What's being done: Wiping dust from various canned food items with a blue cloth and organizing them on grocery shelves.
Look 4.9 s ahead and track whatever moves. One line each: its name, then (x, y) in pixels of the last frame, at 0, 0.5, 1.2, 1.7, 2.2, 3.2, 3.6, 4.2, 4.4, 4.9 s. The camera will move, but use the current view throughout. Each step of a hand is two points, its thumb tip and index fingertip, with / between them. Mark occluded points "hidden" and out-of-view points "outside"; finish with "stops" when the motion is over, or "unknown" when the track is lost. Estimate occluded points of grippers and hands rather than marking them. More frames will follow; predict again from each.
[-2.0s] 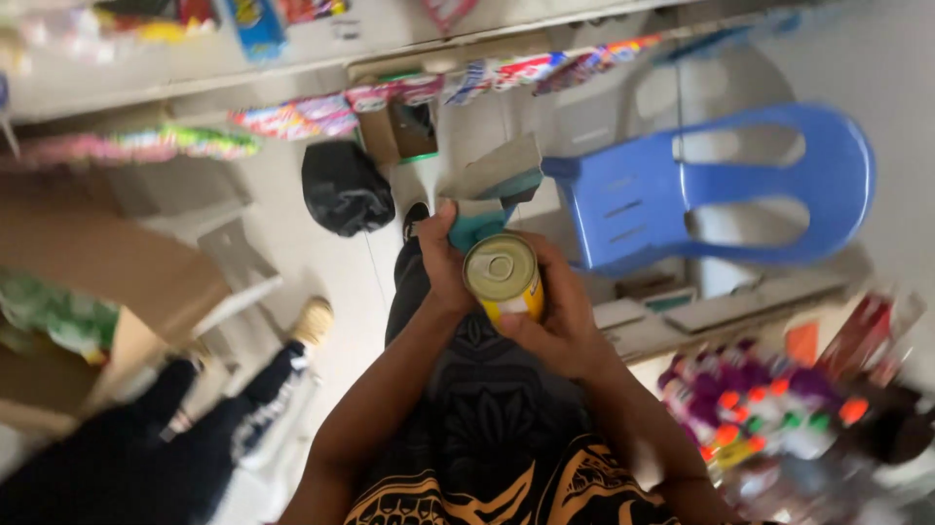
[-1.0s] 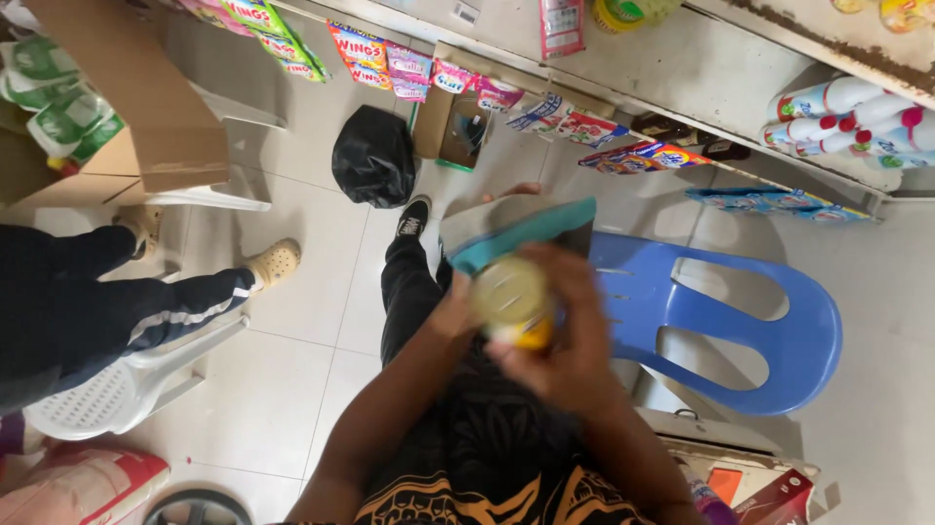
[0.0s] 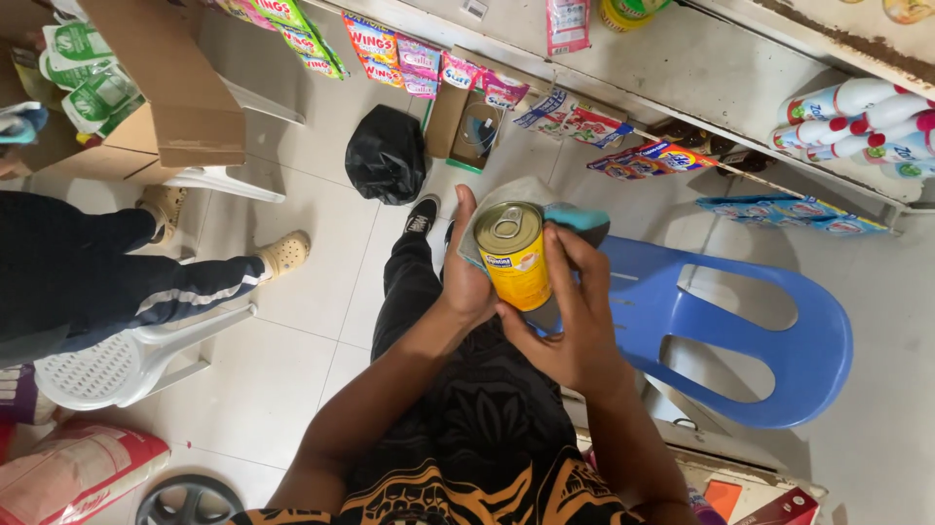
yellow pull-tab food can: (514, 254) (513, 245) (491, 254) (498, 253) (506, 291) (550, 267) (578, 274) (568, 277) (575, 285) (638, 276)
blue and grey cloth: (544, 213) (541, 212) (504, 205) (485, 204) (506, 234) (513, 259) (533, 264) (535, 273) (558, 301) (605, 303)
left hand: (454, 196)/(509, 204) (454, 194)/(511, 201) (425, 199)/(478, 201) (430, 217)/(483, 202) (429, 241)/(482, 220) (488, 261)/(519, 214) (503, 275)/(549, 219) (488, 310)/(554, 230) (520, 308)/(581, 227) (600, 320)/(606, 256)
right hand: (499, 300)/(549, 232) (504, 288)/(543, 221) (491, 299)/(520, 234) (490, 295)/(532, 238) (497, 336)/(543, 274) (530, 310)/(589, 261) (541, 311)/(615, 266) (543, 320)/(611, 261) (538, 316)/(594, 255) (584, 302)/(668, 258)

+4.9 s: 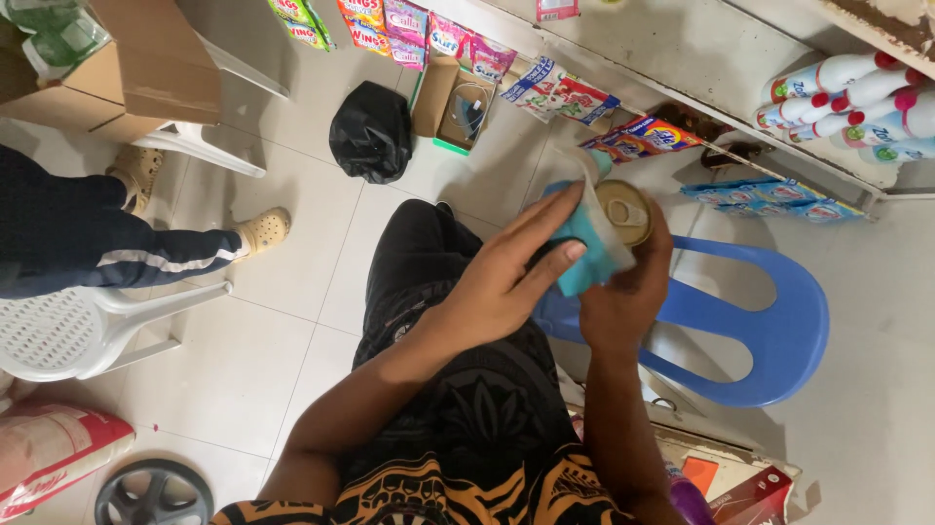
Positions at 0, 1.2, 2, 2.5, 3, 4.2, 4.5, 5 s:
yellow pull-tab food can: (619, 217) (547, 259) (604, 253) (605, 257) (561, 300) (579, 380) (587, 353) (583, 346)
blue and grey cloth: (584, 233) (554, 217) (582, 245) (584, 254) (541, 292) (558, 374) (558, 346) (554, 338)
left hand: (579, 251)/(587, 183) (579, 296)/(548, 205) (582, 330)/(589, 198) (576, 295)/(597, 206) (569, 333)/(589, 254) (556, 414)/(632, 349) (580, 391)/(628, 319) (576, 388)/(621, 317)
right hand: (565, 245)/(650, 197) (604, 266)/(568, 225) (629, 265)/(603, 216) (626, 272)/(591, 230) (563, 325)/(556, 208) (590, 399)/(543, 254) (608, 375)/(560, 241) (605, 362)/(562, 244)

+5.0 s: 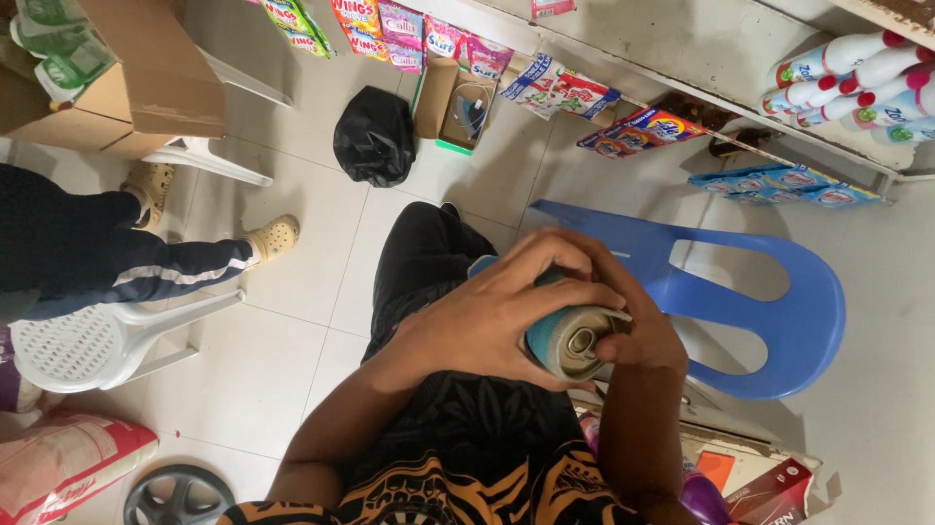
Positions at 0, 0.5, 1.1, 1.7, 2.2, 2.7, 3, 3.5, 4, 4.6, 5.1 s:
yellow pull-tab food can: (577, 340) (584, 327) (555, 297) (557, 297) (558, 319) (565, 345) (557, 308) (523, 291) (521, 274) (535, 299) (579, 270)
blue and grey cloth: (546, 332) (550, 317) (524, 295) (526, 303) (528, 325) (535, 348) (523, 312) (482, 259) (465, 255) (489, 246) (494, 282)
left hand: (571, 382)/(612, 309) (587, 377)/(605, 272) (568, 324)/(573, 253) (581, 338)/(587, 255) (575, 361)/(586, 296) (576, 366)/(592, 302) (582, 350)/(587, 258) (447, 234)/(545, 232) (440, 196)/(512, 207) (422, 200)/(519, 164) (446, 216)/(540, 175)
right hand: (599, 355)/(554, 238) (603, 348)/(557, 231) (566, 311)/(540, 229) (550, 312)/(567, 229) (538, 353)/(542, 241) (576, 363)/(541, 238) (576, 326)/(554, 270) (531, 344)/(545, 233) (517, 311)/(548, 229) (496, 320)/(554, 259) (543, 283)/(601, 237)

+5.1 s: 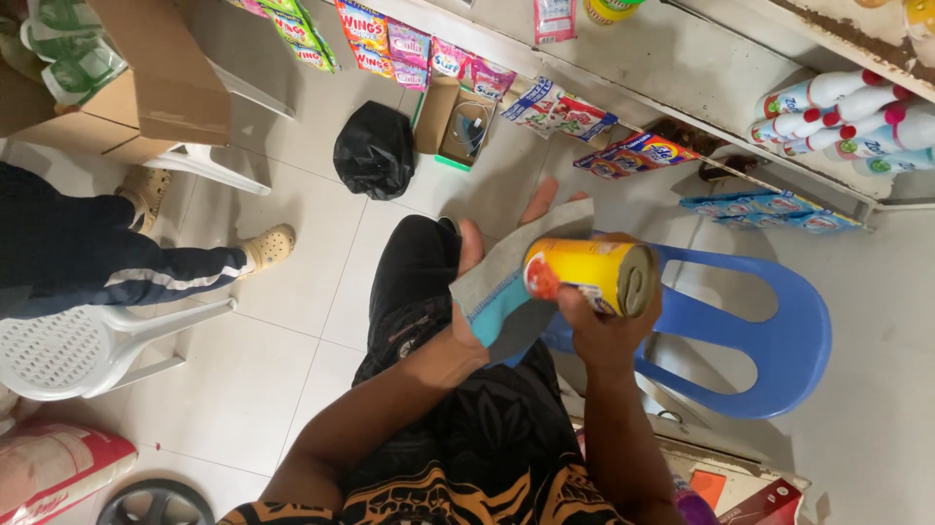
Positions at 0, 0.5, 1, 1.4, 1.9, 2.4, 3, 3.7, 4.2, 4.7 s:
yellow pull-tab food can: (587, 276) (569, 276) (545, 279) (566, 260) (566, 272) (563, 277) (595, 275) (600, 257) (601, 259) (560, 264)
blue and grey cloth: (504, 286) (494, 277) (470, 278) (521, 289) (547, 305) (524, 240) (548, 240) (571, 237) (572, 265) (531, 271)
left hand: (459, 219)/(551, 183) (451, 203)/(553, 166) (465, 202)/(536, 168) (518, 226)/(558, 186) (569, 265)/(585, 215) (560, 286)/(589, 238) (561, 265)/(568, 225) (570, 270)/(592, 232) (590, 299)/(584, 220) (580, 301)/(567, 215)
right hand: (552, 288)/(609, 245) (507, 294)/(575, 239) (507, 304)/(542, 238) (512, 294)/(549, 238) (605, 284)/(523, 266) (572, 292)/(545, 258) (628, 279)/(588, 236) (614, 260)/(596, 232) (641, 265)/(610, 238) (585, 268)/(566, 233)

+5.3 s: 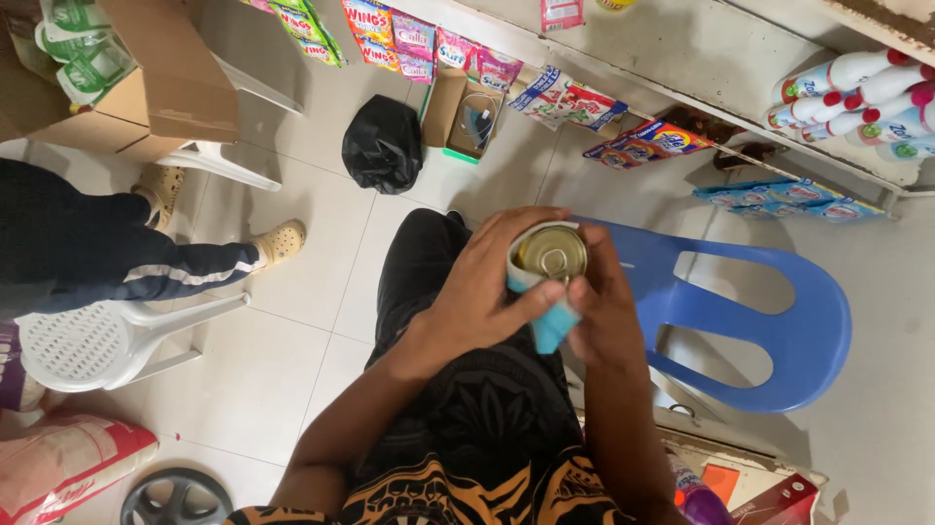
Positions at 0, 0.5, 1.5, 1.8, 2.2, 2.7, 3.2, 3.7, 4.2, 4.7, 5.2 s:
yellow pull-tab food can: (552, 260) (532, 245) (564, 260) (567, 267) (547, 268) (551, 251) (561, 255) (546, 263) (574, 228) (569, 234) (556, 299)
blue and grey cloth: (542, 302) (510, 280) (546, 266) (555, 256) (527, 284) (544, 293) (542, 280) (525, 287) (557, 253) (554, 245) (548, 265)
left hand: (564, 286)/(559, 212) (518, 220)/(547, 205) (578, 286)/(579, 247) (581, 291)/(594, 226) (536, 246)/(548, 183) (516, 263)/(539, 190) (567, 264)/(575, 158) (493, 243)/(565, 213) (567, 260)/(551, 177) (563, 248)/(555, 170) (563, 261)/(572, 212)
right hand: (569, 281)/(572, 236) (525, 301)/(547, 226) (540, 287)/(556, 225) (547, 294)/(559, 236) (527, 308)/(543, 233) (531, 288)/(559, 236) (539, 302)/(553, 253) (538, 304)/(560, 239) (576, 269)/(589, 218) (594, 261)/(578, 221) (603, 257)/(571, 274)

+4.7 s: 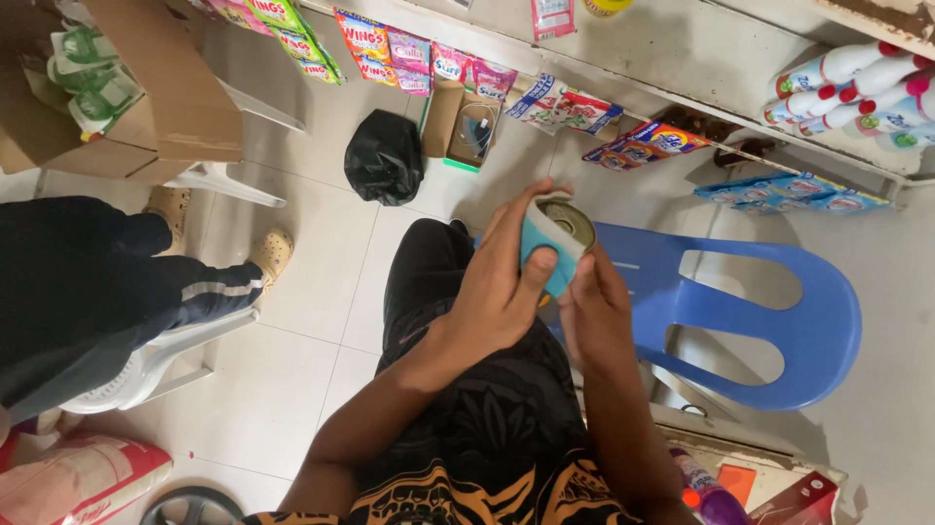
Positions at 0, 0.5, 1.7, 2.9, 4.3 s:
yellow pull-tab food can: (564, 239) (554, 304) (564, 323) (563, 316) (582, 254)
blue and grey cloth: (546, 252) (541, 273) (568, 269) (562, 264) (552, 263)
left hand: (556, 255)/(545, 178) (555, 269)/(563, 219) (579, 284)/(579, 257) (572, 287)/(582, 246) (571, 299)/(565, 208)
right hand: (589, 265)/(573, 225) (598, 261)/(568, 279) (593, 290)/(570, 268) (585, 290)/(576, 257) (629, 255)/(594, 225)

